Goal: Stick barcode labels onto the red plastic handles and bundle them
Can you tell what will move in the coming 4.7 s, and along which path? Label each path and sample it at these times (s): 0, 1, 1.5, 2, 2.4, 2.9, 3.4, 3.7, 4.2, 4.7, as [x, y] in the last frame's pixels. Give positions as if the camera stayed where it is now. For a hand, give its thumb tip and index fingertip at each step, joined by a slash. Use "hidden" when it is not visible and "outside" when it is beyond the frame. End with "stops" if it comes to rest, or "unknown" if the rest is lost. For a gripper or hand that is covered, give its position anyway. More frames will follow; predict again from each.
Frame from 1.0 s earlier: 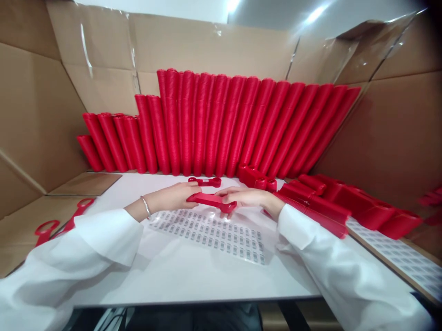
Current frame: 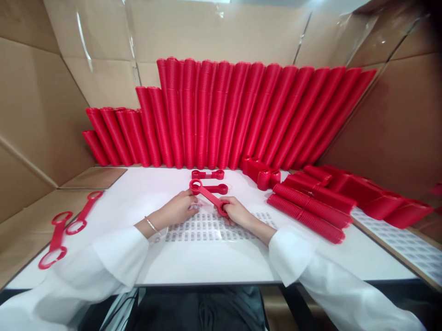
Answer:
small white barcode label: hidden hidden [204, 197] [209, 194] [209, 194] [209, 197] [208, 198] [207, 199] [215, 199] [207, 217]
left hand: [197, 207]/[199, 206] [199, 204]/[200, 205] [202, 198]/[200, 202] [207, 191]/[206, 194] [207, 192]/[206, 195] [206, 191]/[205, 176] [212, 196]/[204, 177] [197, 188]/[195, 176] [192, 194]/[195, 196] [193, 205]/[195, 204]
right hand: [224, 211]/[218, 209] [224, 210]/[218, 209] [224, 208]/[218, 207] [222, 205]/[215, 205] [223, 206]/[215, 206] [221, 211]/[214, 209] [221, 211]/[214, 211] [224, 210]/[215, 209] [231, 200]/[223, 194] [224, 211]/[217, 210]

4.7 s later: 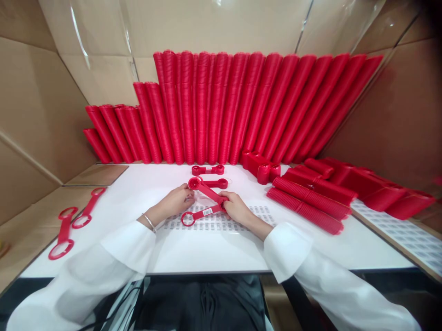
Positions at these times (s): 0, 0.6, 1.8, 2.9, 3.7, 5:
bunch of red plastic handles: [209, 200] [209, 198] [208, 201] [208, 197] [206, 203] [205, 209]
small white barcode label: [207, 211] [206, 210] [203, 213] [208, 209] [207, 215] [203, 220]
small white barcode label: hidden [206, 193] [206, 192] [208, 193] [204, 209] [201, 212]
left hand: [194, 200]/[195, 199] [204, 190]/[202, 193] [203, 192]/[201, 193] [189, 181]/[191, 177] [189, 198]/[189, 201] [204, 194]/[200, 194]

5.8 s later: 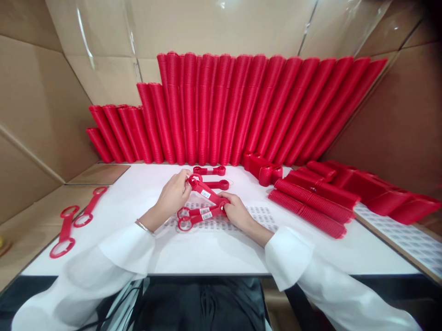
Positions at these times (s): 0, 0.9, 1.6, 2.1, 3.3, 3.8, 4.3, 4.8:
small white barcode label: [205, 194] [203, 209] [203, 210] [203, 208] [202, 206] stops
left hand: [188, 184]/[193, 178] [186, 199]/[185, 200] [185, 204]/[182, 204] [186, 195]/[185, 197] [208, 193]/[207, 195] [209, 192]/[207, 196] [206, 193]/[202, 193] [204, 185]/[200, 171]

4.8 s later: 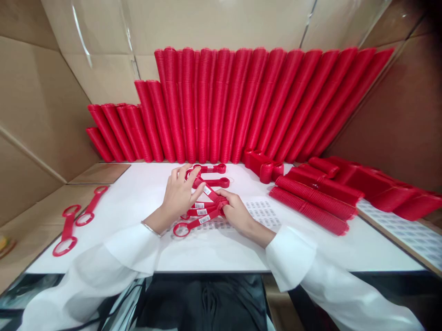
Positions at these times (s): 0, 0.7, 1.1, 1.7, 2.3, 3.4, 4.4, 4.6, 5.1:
small white barcode label: [207, 190] [208, 189] [207, 200] hidden hidden hidden hidden hidden hidden
left hand: [204, 183]/[200, 169] [191, 175]/[194, 168] [192, 190]/[189, 195] [180, 200]/[180, 202] [203, 197]/[197, 200] [205, 194]/[202, 197] [201, 182]/[198, 167] [212, 194]/[202, 172] [188, 181]/[195, 171]
right hand: [223, 207]/[208, 199] [226, 205]/[212, 196] [228, 204]/[218, 197] [224, 210]/[216, 207] [222, 210]/[213, 207] [222, 209]/[211, 206] [223, 209]/[209, 202] [222, 210]/[209, 202] [225, 207]/[213, 200]

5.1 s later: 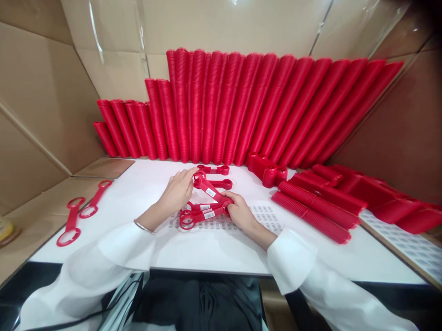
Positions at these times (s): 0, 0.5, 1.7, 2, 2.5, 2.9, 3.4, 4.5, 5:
bunch of red plastic handles: [208, 204] [207, 208] [206, 207] [206, 208] [206, 207] [207, 208] [206, 211] [217, 201] [225, 204]
small white barcode label: [211, 192] [204, 210] hidden hidden hidden hidden hidden hidden hidden
left hand: [192, 181]/[199, 171] [183, 188]/[185, 193] [208, 191]/[206, 194] [208, 190]/[207, 194] [207, 191]/[207, 195] [207, 192]/[204, 193] [209, 187]/[201, 171] [213, 220]/[213, 213] [230, 200]/[226, 212]
right hand: [227, 209]/[215, 201] [225, 212]/[215, 207] [224, 211]/[214, 205] [225, 211]/[213, 204] [225, 211]/[214, 204] [225, 212]/[214, 205] [223, 213]/[211, 204] [232, 207]/[220, 195] [245, 204]/[239, 201]

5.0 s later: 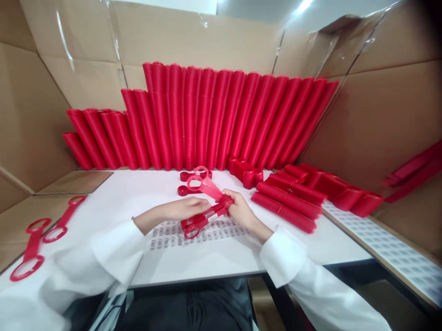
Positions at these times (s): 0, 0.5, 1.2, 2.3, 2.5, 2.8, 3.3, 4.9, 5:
bunch of red plastic handles: [209, 209] [247, 225] [222, 217] [225, 216] [230, 210] [233, 210] [236, 205] [237, 203] [235, 208]
sheet of barcode labels: [204, 231] [201, 221] [167, 226] [180, 214] [185, 210] [185, 212] [184, 210] [187, 212] [183, 216]
left hand: [213, 204]/[211, 217] [194, 219]/[209, 209] [210, 210]/[210, 206] [194, 203]/[191, 203] [183, 209]/[181, 205] [178, 208]/[177, 206] [157, 210]/[159, 209] [156, 213]/[161, 208] [166, 212]/[170, 206]
right hand: [227, 207]/[222, 204] [263, 224]/[246, 216] [229, 214]/[216, 206] [236, 211]/[222, 200] [238, 208]/[225, 197] [241, 205]/[227, 194] [244, 203]/[232, 192] [244, 204]/[231, 194] [243, 206]/[229, 196]

